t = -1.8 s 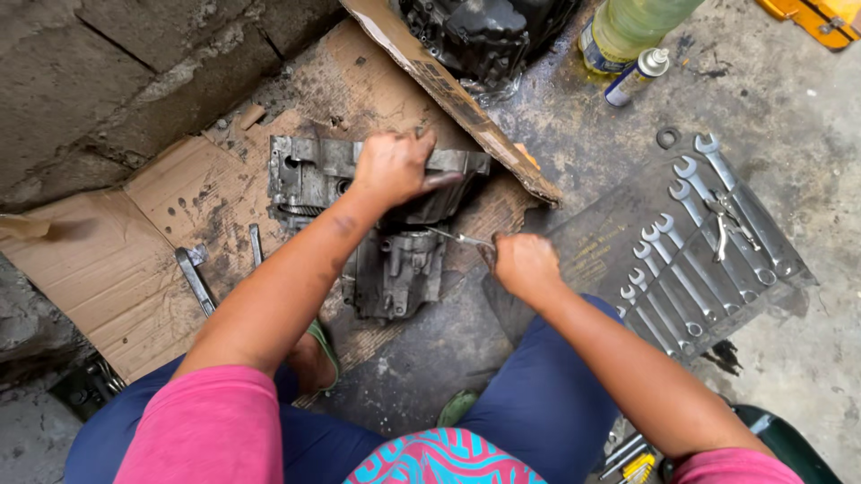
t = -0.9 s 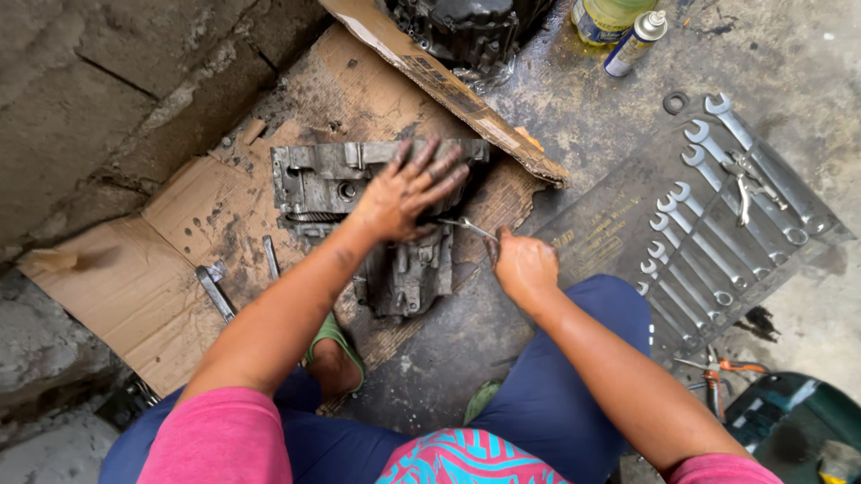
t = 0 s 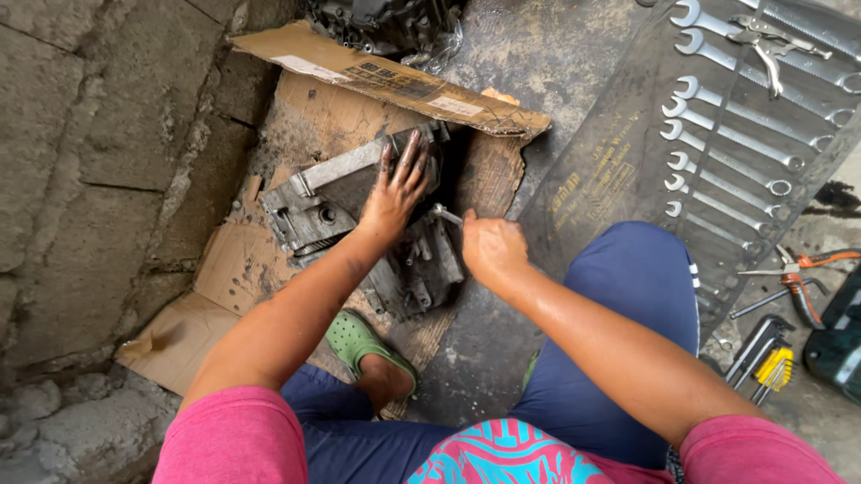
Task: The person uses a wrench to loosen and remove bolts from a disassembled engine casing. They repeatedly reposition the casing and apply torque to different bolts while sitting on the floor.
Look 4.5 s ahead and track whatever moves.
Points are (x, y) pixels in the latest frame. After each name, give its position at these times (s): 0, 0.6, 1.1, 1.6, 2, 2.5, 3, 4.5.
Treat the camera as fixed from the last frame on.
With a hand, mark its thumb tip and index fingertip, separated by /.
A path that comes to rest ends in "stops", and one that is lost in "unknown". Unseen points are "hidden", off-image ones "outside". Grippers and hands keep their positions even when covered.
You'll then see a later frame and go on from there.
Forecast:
grey metal engine casing: (361, 218) (359, 219) (369, 221) (378, 243) (368, 240) (358, 238) (357, 240) (353, 248)
silver combination wrench: (456, 219) (445, 226) (461, 222) (462, 232) (460, 232) (460, 230) (469, 233) (454, 241)
left hand: (411, 200)/(430, 164) (408, 202)/(428, 160) (418, 199)/(435, 157) (426, 175)/(418, 124) (409, 159)/(380, 158) (410, 163)/(385, 167) (415, 171)/(392, 167) (393, 164)/(380, 182)
right hand: (467, 218)/(480, 237) (457, 237)/(461, 235) (485, 245)/(482, 227) (483, 244)/(480, 232) (474, 232)/(483, 233) (485, 236)/(480, 228) (469, 242)/(501, 237) (466, 246)/(484, 245)

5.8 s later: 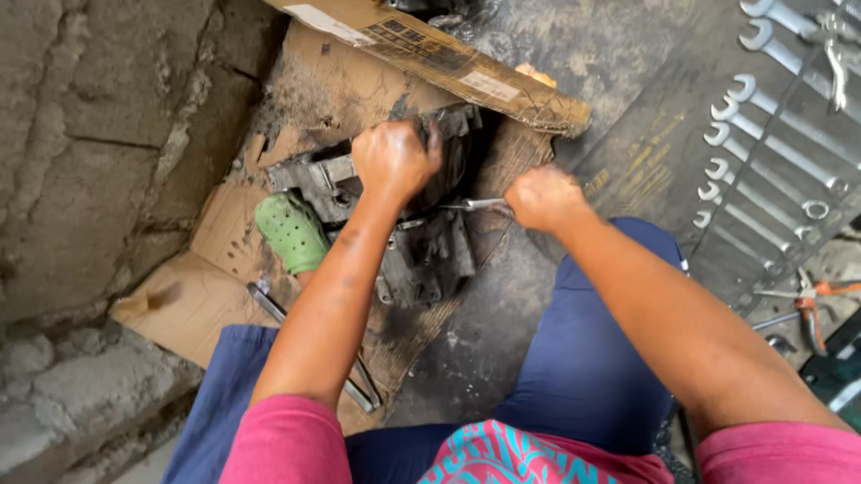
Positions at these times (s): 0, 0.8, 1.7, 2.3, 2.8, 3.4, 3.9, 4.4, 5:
silver combination wrench: (490, 203) (490, 206) (490, 208) (489, 205) (468, 225) (495, 216) (486, 217) (485, 215) (476, 203)
left hand: (434, 124)/(411, 145) (435, 125)/(413, 143) (431, 127)/(408, 143) (431, 129)/(410, 143) (415, 129)/(394, 147) (417, 128)/(397, 142) (415, 128)/(397, 132) (416, 126)/(396, 138) (415, 126)/(397, 140)
right hand: (500, 209)/(524, 205) (496, 219)/(525, 216) (496, 218)/(520, 215) (489, 216)/(518, 213) (494, 247)/(501, 248) (518, 230)/(526, 227) (508, 231)/(515, 232) (508, 224)/(521, 230) (510, 214)/(517, 212)

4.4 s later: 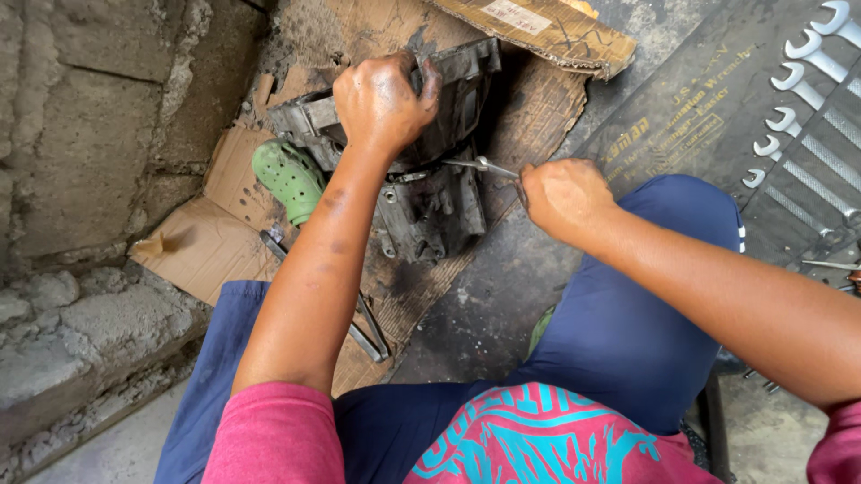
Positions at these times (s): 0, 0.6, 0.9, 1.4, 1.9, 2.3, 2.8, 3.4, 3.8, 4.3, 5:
silver combination wrench: (504, 171) (496, 156) (498, 162) (501, 169) (498, 175) (496, 182) (495, 185) (503, 186) (530, 165) (553, 159) (542, 159)
thin metal hex key: (460, 163) (460, 160) (463, 162) (466, 162) (465, 165) (463, 165) (463, 166) (447, 191) (475, 167) (460, 150) (467, 147)
left hand: (430, 63)/(408, 78) (429, 63)/(409, 80) (438, 60)/(417, 74) (439, 59)/(418, 73) (437, 61)/(417, 71) (439, 62)/(416, 74) (442, 65)/(418, 72) (447, 70)/(418, 77) (459, 83)/(421, 40) (512, 159)/(512, 144) (503, 164)/(496, 147)
right hand: (530, 182)/(543, 189) (532, 170)/(541, 169) (532, 176)/(541, 178) (531, 191)/(537, 189) (520, 187)/(529, 188) (517, 205)/(520, 203) (510, 210)/(515, 211) (516, 202)/(533, 205) (543, 183)/(561, 197) (567, 177)/(588, 185) (565, 173)/(595, 172)

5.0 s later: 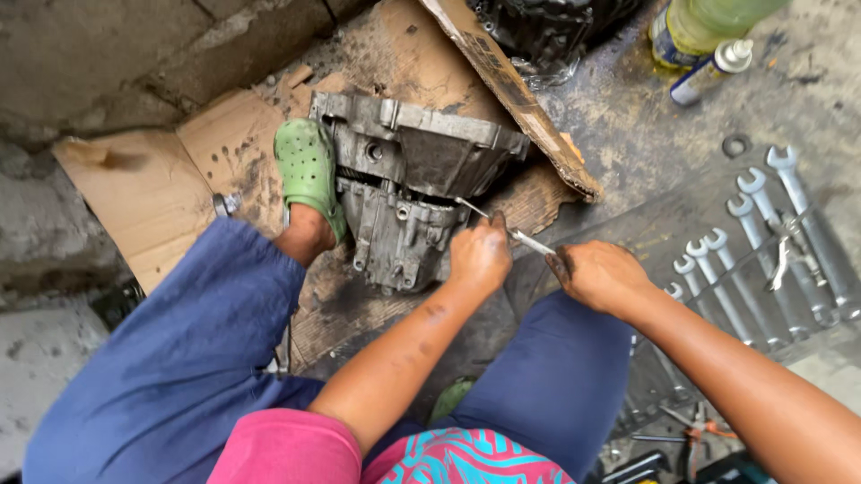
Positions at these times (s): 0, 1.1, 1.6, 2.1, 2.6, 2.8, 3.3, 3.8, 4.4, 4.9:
silver combination wrench: (534, 245) (516, 230) (517, 240) (512, 234) (509, 244) (507, 250) (513, 242) (517, 249) (514, 269) (517, 246)
thin metal hex key: (475, 210) hidden (451, 213) (463, 215) (465, 217) (465, 219) (485, 219) (486, 220) (476, 222) (481, 213)
left hand: (498, 236)/(497, 220) (477, 233)/(478, 201) (489, 247)/(487, 229) (491, 256)/(481, 218) (514, 265)/(467, 216) (512, 268)/(465, 217) (501, 233)/(498, 220) (512, 221)/(512, 230) (510, 230)/(510, 231) (510, 215)/(512, 213)
right hand: (549, 263)/(568, 273) (525, 240)/(545, 248) (527, 252)/(548, 260) (521, 246)/(545, 258) (529, 272)/(535, 264) (524, 287)/(528, 272) (523, 265)/(534, 267) (515, 272)/(523, 265) (508, 289)/(509, 274) (516, 262)/(522, 259)

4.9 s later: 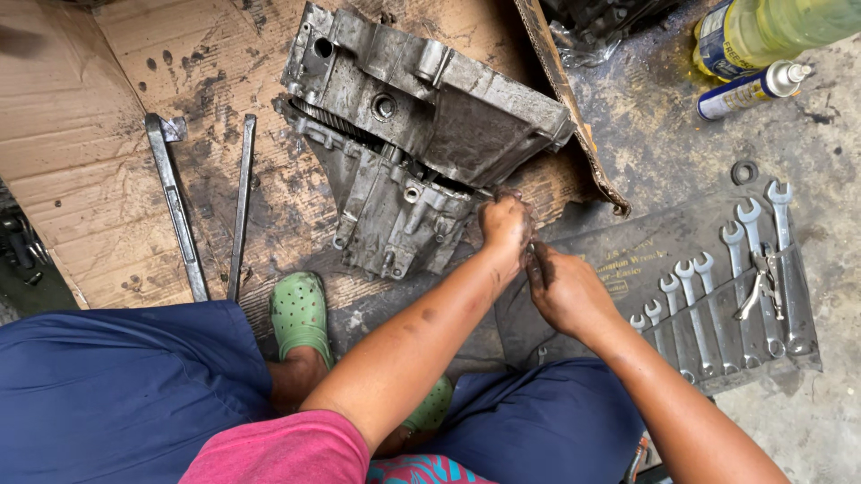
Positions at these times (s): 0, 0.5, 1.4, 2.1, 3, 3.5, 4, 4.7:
silver combination wrench: (531, 242) (512, 269) (513, 263) (514, 275) (527, 243) stops
thin metal hex key: (486, 192) (474, 196) (488, 201) (487, 201) (487, 202) (485, 201) (489, 205) (490, 210)
left hand: (518, 200)/(521, 199) (517, 216)/(512, 221) (516, 196)/(519, 223) (522, 212)/(522, 225) (509, 196)/(516, 213) (537, 258)/(506, 242) (561, 144)/(529, 106) (551, 160)/(528, 118)
right hand: (529, 262)/(533, 258) (496, 280)/(500, 276) (500, 276)/(501, 273) (501, 276)/(494, 293) (532, 255)/(544, 263) (535, 273)/(542, 266) stops

